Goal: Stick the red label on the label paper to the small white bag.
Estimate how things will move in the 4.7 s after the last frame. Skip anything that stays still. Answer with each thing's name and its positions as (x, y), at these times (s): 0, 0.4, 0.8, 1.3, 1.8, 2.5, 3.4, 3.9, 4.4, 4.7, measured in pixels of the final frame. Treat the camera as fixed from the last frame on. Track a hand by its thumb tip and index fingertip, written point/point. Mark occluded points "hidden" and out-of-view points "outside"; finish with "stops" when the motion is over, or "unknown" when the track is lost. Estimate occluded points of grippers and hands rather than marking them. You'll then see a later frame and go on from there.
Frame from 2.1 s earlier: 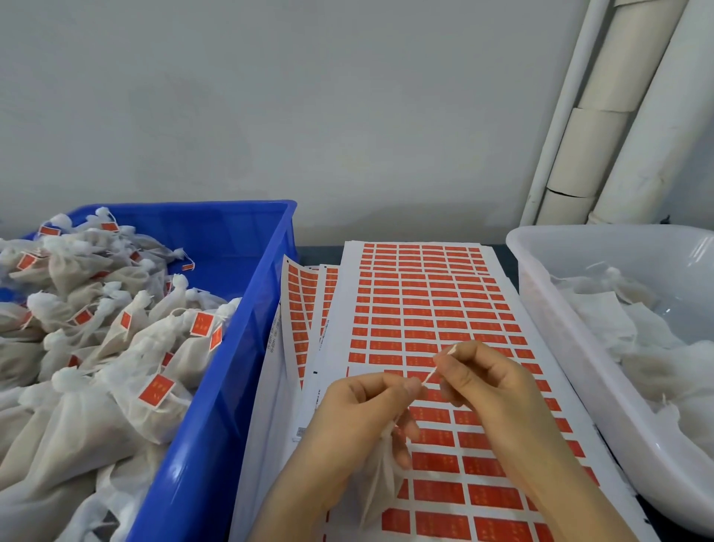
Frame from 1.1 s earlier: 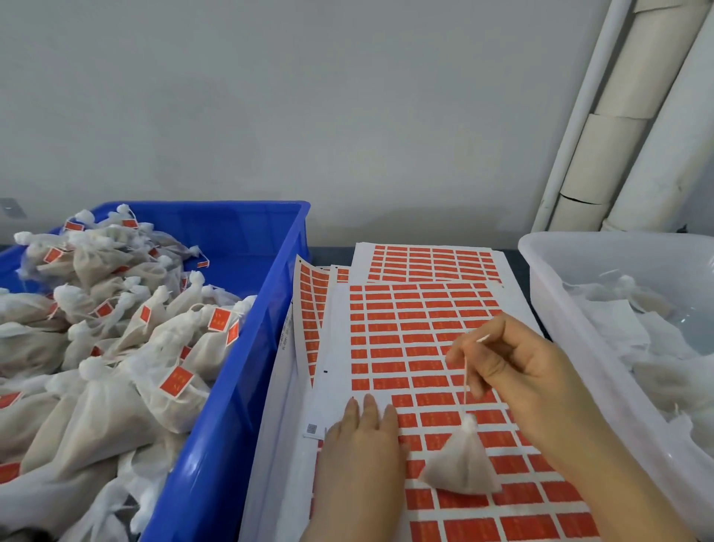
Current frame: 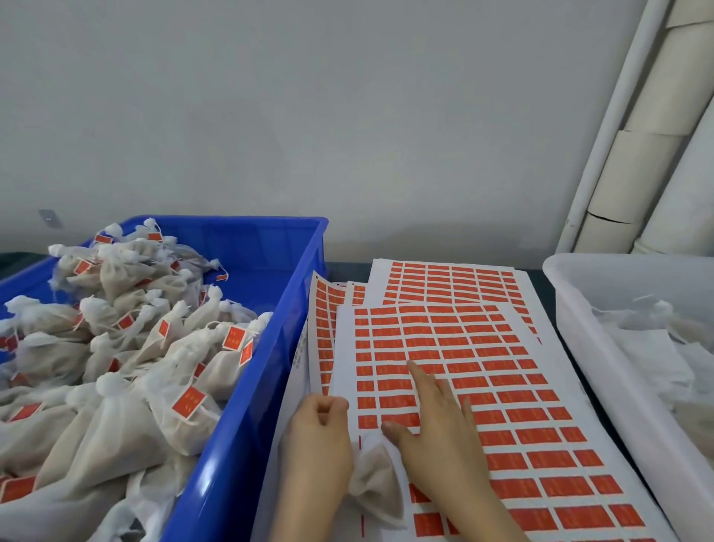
small white drawstring bag: (377, 483) (385, 477) (392, 464) (346, 511) (355, 505) (361, 502) (364, 503) (345, 504) (382, 451) (405, 452)
sheet of red labels: (480, 419) (477, 416) (504, 403) (452, 408) (453, 416) (458, 426) (436, 442) (441, 440) (452, 436) (452, 436)
red label: (399, 420) (399, 420) (399, 420) (399, 420) (394, 377) (389, 372) (405, 362) (507, 327) (480, 310) (473, 304)
left hand: (332, 392)/(339, 400) (347, 395)/(353, 402) (375, 387)/(373, 389) (347, 380)/(351, 378) (356, 380)/(363, 374) (357, 380)/(364, 373) (360, 375)/(365, 369) (343, 364)/(336, 366) (392, 350)/(402, 340) (405, 340)/(415, 337)
right hand: (379, 406)/(415, 349) (393, 405)/(429, 339) (414, 372)/(428, 328) (394, 397)/(396, 344) (356, 390)/(364, 370) (355, 387)/(363, 366) (378, 353)/(384, 363) (514, 326)/(499, 334) (476, 324)/(483, 301) (473, 308)/(461, 297)

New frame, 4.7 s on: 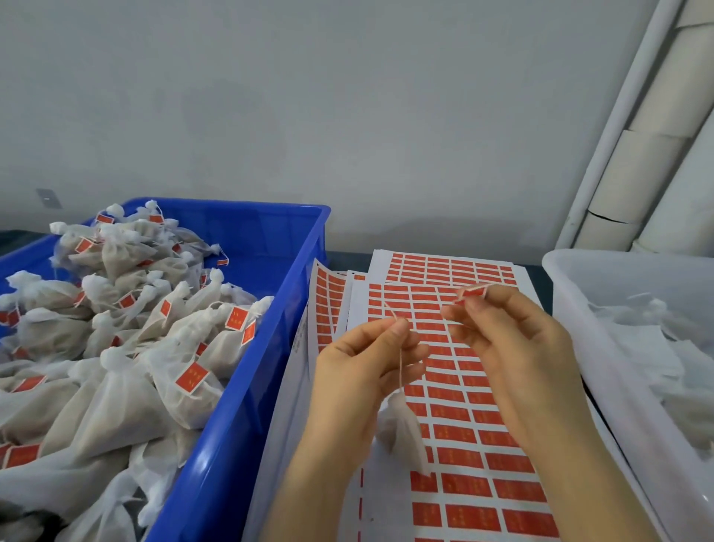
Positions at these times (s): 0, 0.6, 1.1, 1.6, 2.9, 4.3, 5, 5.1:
small white drawstring bag: (403, 432) (411, 449) (418, 458) (414, 463) (419, 453) stops
red label: (473, 293) (422, 348) (426, 346) (423, 352) (420, 356) (436, 347) (415, 344) (420, 345)
left hand: (406, 324)/(415, 323) (418, 347)/(433, 336) (418, 347)/(434, 335) (423, 349)/(440, 342) (433, 361)/(437, 349) (439, 367)/(441, 345) (413, 353)/(423, 338) (413, 351)/(423, 338)
right hand: (475, 294)/(464, 283) (420, 355)/(446, 308) (417, 352)/(450, 309) (418, 358)/(443, 304) (429, 351)/(427, 327) (438, 349)/(444, 350) (424, 350)/(420, 333) (439, 342)/(438, 326)

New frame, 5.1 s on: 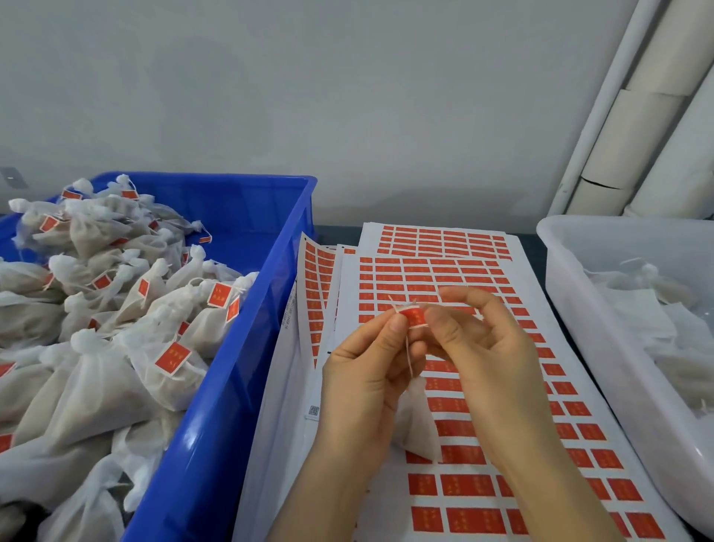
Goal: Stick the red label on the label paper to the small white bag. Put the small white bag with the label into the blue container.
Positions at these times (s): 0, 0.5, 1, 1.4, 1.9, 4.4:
small white drawstring bag: (416, 420) (416, 418) (415, 419) (414, 421) (415, 426) (221, 272)
red label: (414, 316) (412, 319) (415, 319) (414, 320) (401, 324) hidden
left hand: (407, 321)/(417, 308) (402, 321)/(412, 307) (405, 319)/(421, 304) (409, 320)/(425, 307) (389, 310)/(415, 321) (402, 314)/(440, 326)
right hand: (434, 310)/(433, 294) (427, 311)/(423, 311) (431, 309)/(425, 311) (428, 310)/(424, 312) (406, 329)/(408, 308) (354, 185)/(337, 176)

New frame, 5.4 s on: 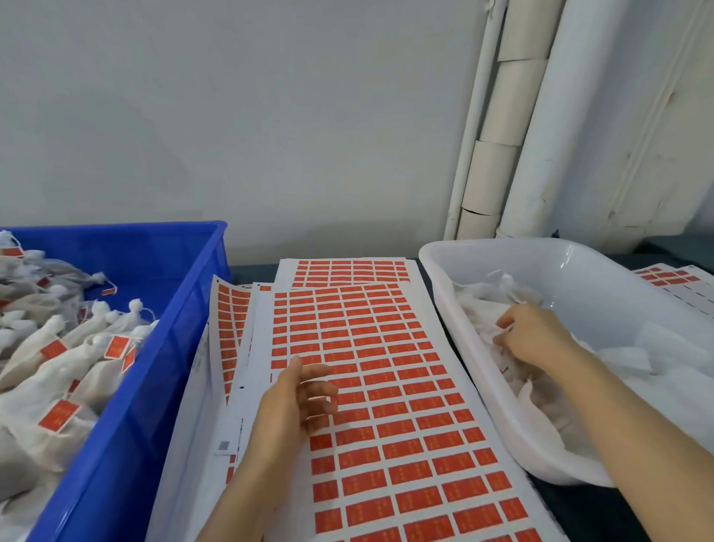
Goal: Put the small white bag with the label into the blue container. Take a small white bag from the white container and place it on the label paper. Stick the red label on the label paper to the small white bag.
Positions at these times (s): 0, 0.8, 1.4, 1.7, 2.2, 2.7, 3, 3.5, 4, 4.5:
small white drawstring bag: hidden (490, 300) (318, 366) (318, 383) (331, 391) (339, 431) (344, 424) (335, 413) (337, 409) (291, 385)
left hand: (299, 355)/(332, 370) (351, 403)/(339, 362) (308, 312)/(312, 309) (345, 361)/(334, 353) (357, 380)/(357, 369) (349, 370)/(353, 402) (364, 378)/(369, 380) (320, 344)/(338, 367) (329, 356)/(351, 379) (307, 364)/(316, 384)
right hand: (495, 335)/(497, 324) (507, 274)/(501, 267) (323, 335)/(317, 317) (337, 355)/(332, 357) (373, 329)/(371, 328) (377, 339)/(376, 330) (383, 331)/(384, 326) (321, 372)/(320, 369) (302, 387)/(301, 383) (322, 384)/(324, 391)

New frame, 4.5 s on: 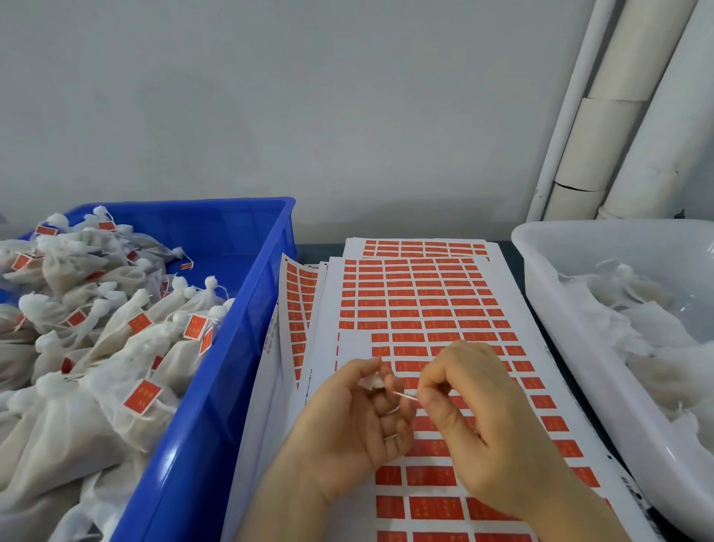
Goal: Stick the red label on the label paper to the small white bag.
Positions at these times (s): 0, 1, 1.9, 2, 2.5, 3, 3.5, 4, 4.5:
small white drawstring bag: (375, 386) (391, 422) (389, 386) (384, 380) (381, 376) (388, 364) (420, 415) (416, 430) (400, 418)
left hand: (390, 361)/(401, 385) (378, 378)/(388, 369) (375, 363)/(388, 401) (377, 361)/(389, 394) (380, 353)/(381, 371) (391, 346)/(405, 340) (405, 361)/(420, 362) (414, 380)/(424, 390) (392, 344)/(415, 364)
right hand: (412, 389)/(418, 400) (393, 399)/(400, 419) (395, 410)/(390, 400) (393, 403)/(391, 398) (388, 410)/(385, 385) (385, 384)/(388, 367) (414, 372)/(410, 370) (408, 369)/(392, 371) (389, 385)/(397, 344)

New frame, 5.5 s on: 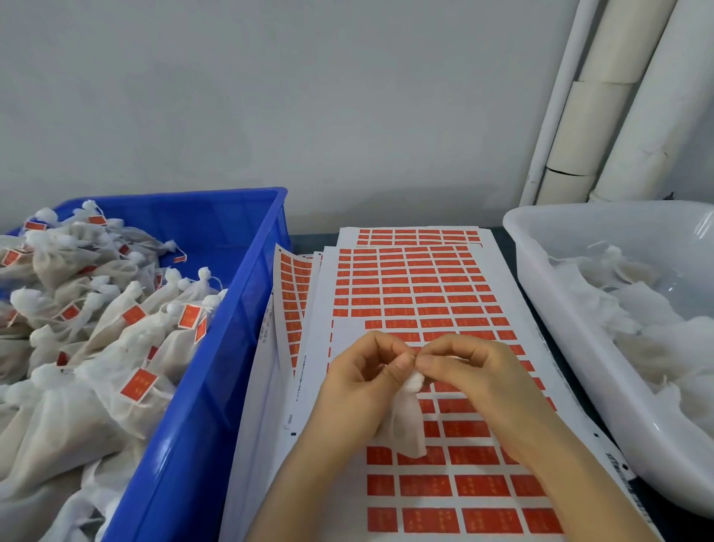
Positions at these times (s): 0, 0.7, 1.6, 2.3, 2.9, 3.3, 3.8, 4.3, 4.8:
sheet of red labels: (427, 373) (427, 373) (427, 373) (427, 373) (427, 373) (427, 373) (427, 373) (422, 379) (417, 400)
small white drawstring bag: (405, 419) (408, 411) (422, 399) (425, 401) (424, 401) (418, 403) (428, 415) (446, 394) (494, 405)
left hand: (417, 350)/(426, 358) (418, 344)/(428, 358) (442, 362)/(433, 360) (456, 373)/(453, 349) (429, 354)/(439, 363) (440, 375)/(439, 387) (455, 378)/(455, 392) (446, 444)/(405, 369) (363, 363)/(345, 340)
right hand: (414, 355)/(407, 361) (425, 344)/(412, 347) (456, 320)/(463, 338) (465, 317)/(468, 334) (462, 323)/(470, 335) (453, 319)/(453, 343) (466, 315)/(462, 338) (479, 310)/(456, 312) (491, 309)/(466, 313)

